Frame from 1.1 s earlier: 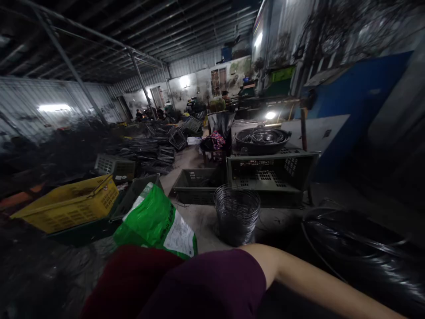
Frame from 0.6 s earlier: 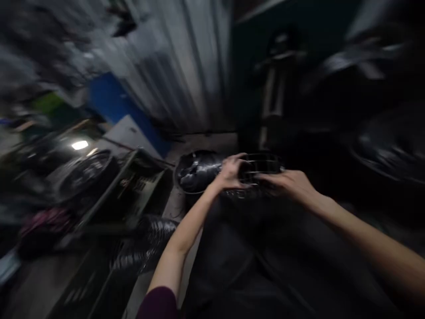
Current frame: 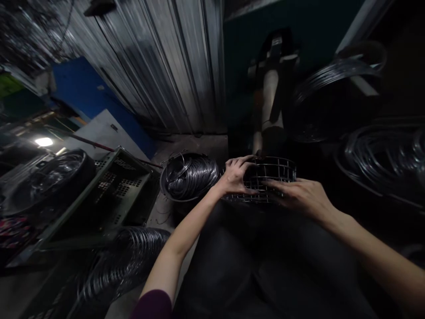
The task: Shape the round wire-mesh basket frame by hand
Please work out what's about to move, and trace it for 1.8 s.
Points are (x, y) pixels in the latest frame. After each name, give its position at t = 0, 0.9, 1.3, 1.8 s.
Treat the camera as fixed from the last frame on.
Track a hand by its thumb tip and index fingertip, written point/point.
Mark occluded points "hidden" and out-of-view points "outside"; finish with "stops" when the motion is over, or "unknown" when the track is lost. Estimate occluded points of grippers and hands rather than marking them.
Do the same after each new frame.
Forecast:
round wire-mesh basket frame: (262, 179) (257, 175) (256, 169) (254, 162)
left hand: (255, 191)/(255, 165) (255, 182)/(253, 156) (255, 171)/(252, 148) (253, 159)/(250, 137)
right hand: (271, 187)/(265, 179) (269, 181)/(260, 170) (268, 170)/(265, 162) (272, 156)/(274, 153)

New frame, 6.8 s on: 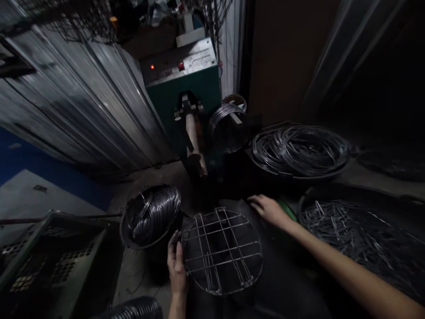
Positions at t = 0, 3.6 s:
left hand: (176, 242)/(178, 233) (172, 233)/(176, 224)
right hand: (255, 202)/(250, 198) (240, 227)/(242, 215)

